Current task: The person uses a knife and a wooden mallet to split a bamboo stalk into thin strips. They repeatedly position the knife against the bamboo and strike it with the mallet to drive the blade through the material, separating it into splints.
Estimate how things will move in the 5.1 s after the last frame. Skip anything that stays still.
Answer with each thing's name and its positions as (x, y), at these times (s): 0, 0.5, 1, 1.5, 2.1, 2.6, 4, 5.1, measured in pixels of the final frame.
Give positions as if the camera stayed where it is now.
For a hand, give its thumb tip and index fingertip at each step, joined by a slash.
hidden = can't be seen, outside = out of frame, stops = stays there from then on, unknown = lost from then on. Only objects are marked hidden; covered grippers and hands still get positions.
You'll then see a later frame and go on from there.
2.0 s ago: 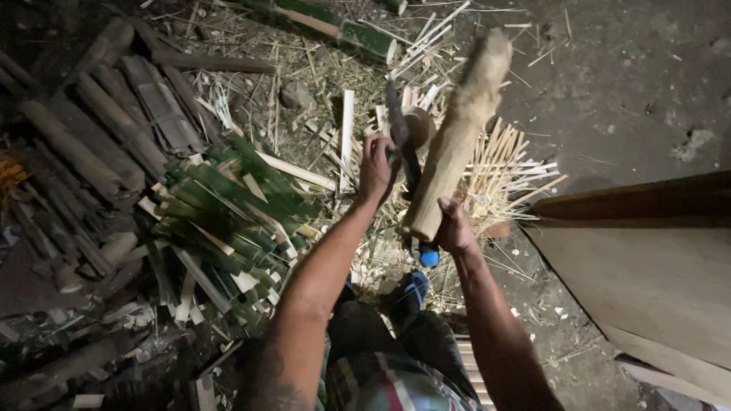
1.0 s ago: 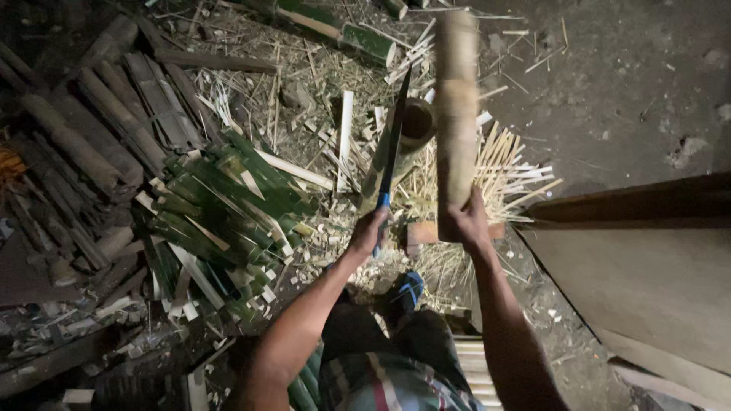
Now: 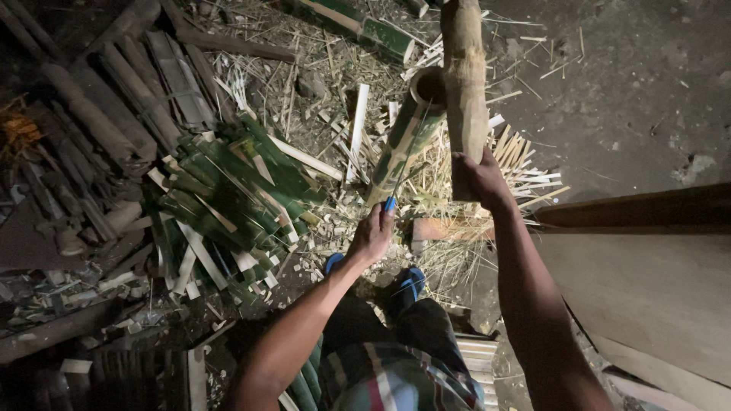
blue-handled knife: (404, 160) (404, 158) (405, 164) (390, 144) (386, 148) (371, 161) (371, 178) (373, 191)
wooden club mallet: (465, 94) (465, 84) (429, 110) (567, 55) (575, 63) (513, 84) (400, 143) (506, 118)
left hand: (388, 211)/(391, 212) (390, 206)/(382, 202) (392, 206)/(389, 210) (374, 191)/(370, 181) (365, 189)/(356, 170) (349, 194)/(347, 178) (356, 205)/(355, 194) (356, 214)/(354, 206)
right hand: (458, 157)/(465, 150) (465, 158)/(481, 149) (459, 182)/(487, 148) (547, 97)/(556, 92) (476, 131)/(535, 96) (483, 133)/(535, 103) (417, 183)/(439, 162) (460, 156)/(493, 136)

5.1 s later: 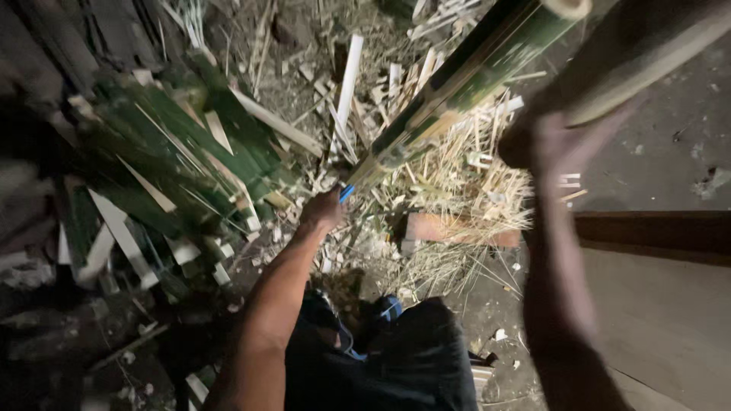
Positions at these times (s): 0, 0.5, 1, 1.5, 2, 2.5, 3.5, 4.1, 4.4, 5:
blue-handled knife: (368, 169) (359, 171) (345, 189) (330, 205) (331, 208) (334, 204) (334, 198) (335, 197) (337, 182) (353, 169)
wooden club mallet: (611, 69) (567, 83) (470, 99) (389, 144) (358, 170) (382, 175) (372, 152) (377, 180) (387, 166) (394, 169)
thick green bamboo stalk: (457, 89) (457, 89) (457, 89) (457, 89) (457, 89) (457, 89) (457, 89) (457, 89) (431, 147) (419, 139)
left hand: (342, 200)/(340, 189) (338, 200)/(335, 189) (325, 215)/(325, 206) (320, 234)/(319, 226) (315, 232)/(312, 220) (318, 227)/(315, 220) (315, 222)/(314, 215) (320, 219)/(319, 205) (316, 199)/(317, 194) (349, 163)/(346, 157)
right hand: (519, 126)/(574, 101) (505, 143)/(542, 112) (462, 156)/(466, 145) (406, 215)/(415, 196) (374, 222)/(387, 195) (385, 220)/(397, 200) (377, 216)/(395, 191) (393, 208)/(405, 182) (397, 206)/(412, 180) (397, 210)/(404, 178)

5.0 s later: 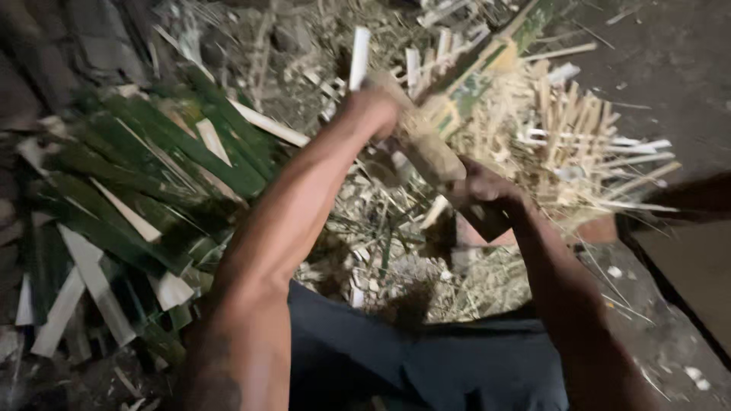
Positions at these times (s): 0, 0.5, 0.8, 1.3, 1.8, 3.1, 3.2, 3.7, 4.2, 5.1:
blue-handled knife: (383, 143) (382, 106) (504, 20) (564, 44) (487, 88) (442, 25) outside outside outside outside
wooden club mallet: (434, 154) (522, 96) (418, 168) (512, 140) (520, 139) stops
thick green bamboo stalk: (474, 74) (459, 91) (520, 48) (526, 6) outside outside outside outside outside outside
left hand: (377, 134)/(371, 128) (393, 61)/(393, 67) (521, 17)/(506, 33) (585, 42)/(589, 39) (446, 99)/(457, 87) (406, 21)/outside outside outside outside outside
right hand: (451, 197)/(452, 155) (499, 128)/(499, 128) (450, 183)/(442, 154) (506, 117)/(511, 117) (476, 121)/(475, 117) (419, 35)/(420, 39) outside/(428, 4) outside outside outside

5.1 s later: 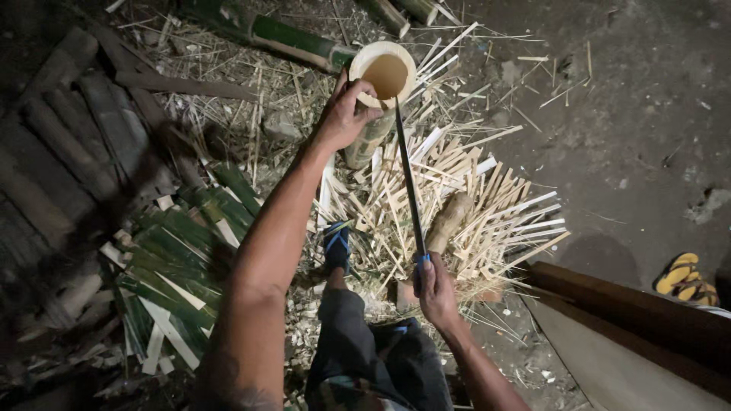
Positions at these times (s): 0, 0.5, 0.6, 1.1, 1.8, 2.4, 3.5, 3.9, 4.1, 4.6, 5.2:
blue-handled knife: (410, 194) (398, 185) (397, 186) (394, 185) (393, 178) (391, 177) (376, 175) (374, 192) (373, 199) (371, 207) (370, 205)
wooden club mallet: (443, 232) (443, 232) (443, 232) (443, 232) (443, 232) (443, 232) (464, 168) (432, 135) stops
thick green bamboo stalk: (375, 112) (372, 112) (373, 112) (371, 113) (370, 109) (364, 100) stops
left hand: (384, 113)/(373, 92) (372, 119)/(364, 95) (372, 118)/(364, 94) (373, 120)/(364, 97) (371, 119)/(354, 83) (392, 255)/(396, 239) (378, 253)/(380, 250) (383, 260)/(383, 258) (384, 266)/(383, 267) stops
right hand: (427, 260)/(415, 265) (414, 248)/(410, 257) (411, 248)/(408, 258) (406, 252)/(402, 251) (404, 244)/(399, 251) (397, 238)/(398, 234) (427, 257)/(455, 236) (435, 238)/(472, 187) (450, 242)/(474, 188) (449, 245)/(474, 190) (452, 238)/(477, 185)

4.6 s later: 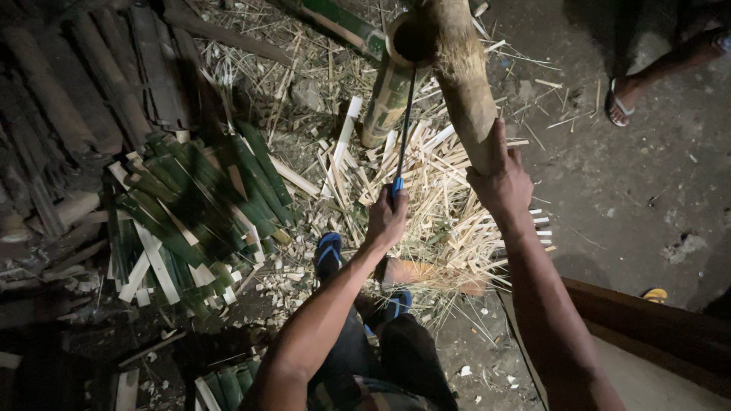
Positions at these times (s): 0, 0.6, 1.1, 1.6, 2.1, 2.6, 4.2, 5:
blue-handled knife: (404, 132) (403, 132) (403, 124) (380, 138) (338, 116) (340, 108) (356, 102) (351, 117)
wooden club mallet: (466, 89) (464, 90) (620, 55) (469, 69) (368, 55) outside (397, 64) (467, 48)
left hand: (402, 191)/(402, 200) (400, 191)/(402, 197) (398, 192)/(398, 194) (375, 189)/(367, 167) (332, 154)/(325, 136) (329, 143)/(324, 130) (336, 139)/(335, 123) (339, 150)/(338, 135)
right hand: (469, 173)/(503, 118) (470, 173)/(504, 121) (546, 111)/(622, 58) (468, 149)/(507, 102) (402, 127)/(420, 88) (441, 23)/outside (403, 112)/(417, 101) (433, 69)/(465, 41)

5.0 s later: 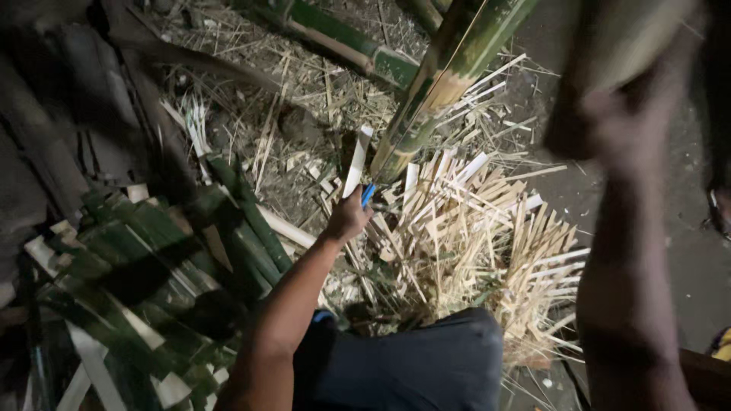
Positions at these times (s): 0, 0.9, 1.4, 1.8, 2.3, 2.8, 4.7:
blue-handled knife: (385, 163) (375, 175) (364, 189) (362, 198) (362, 196) (361, 204) (398, 279)
wooden club mallet: (617, 57) (467, 153) (486, 200) (393, 188) (391, 205) (384, 202) (457, 275)
thick green bamboo stalk: (445, 74) (445, 74) (445, 74) (445, 74) (445, 74) (445, 74) (498, 104)
left hand: (371, 208)/(367, 188) (359, 219)/(356, 207) (355, 225)/(350, 212) (356, 233)/(350, 219) (356, 237)/(351, 220) (357, 237)/(350, 223) (350, 227)/(340, 216)
right hand: (573, 93)/(643, 43) (433, 179)/(456, 154) (480, 169)/(510, 141) (410, 213)/(442, 184) (419, 236)/(436, 205) (438, 219)/(429, 204) (654, 121)/(679, 103)

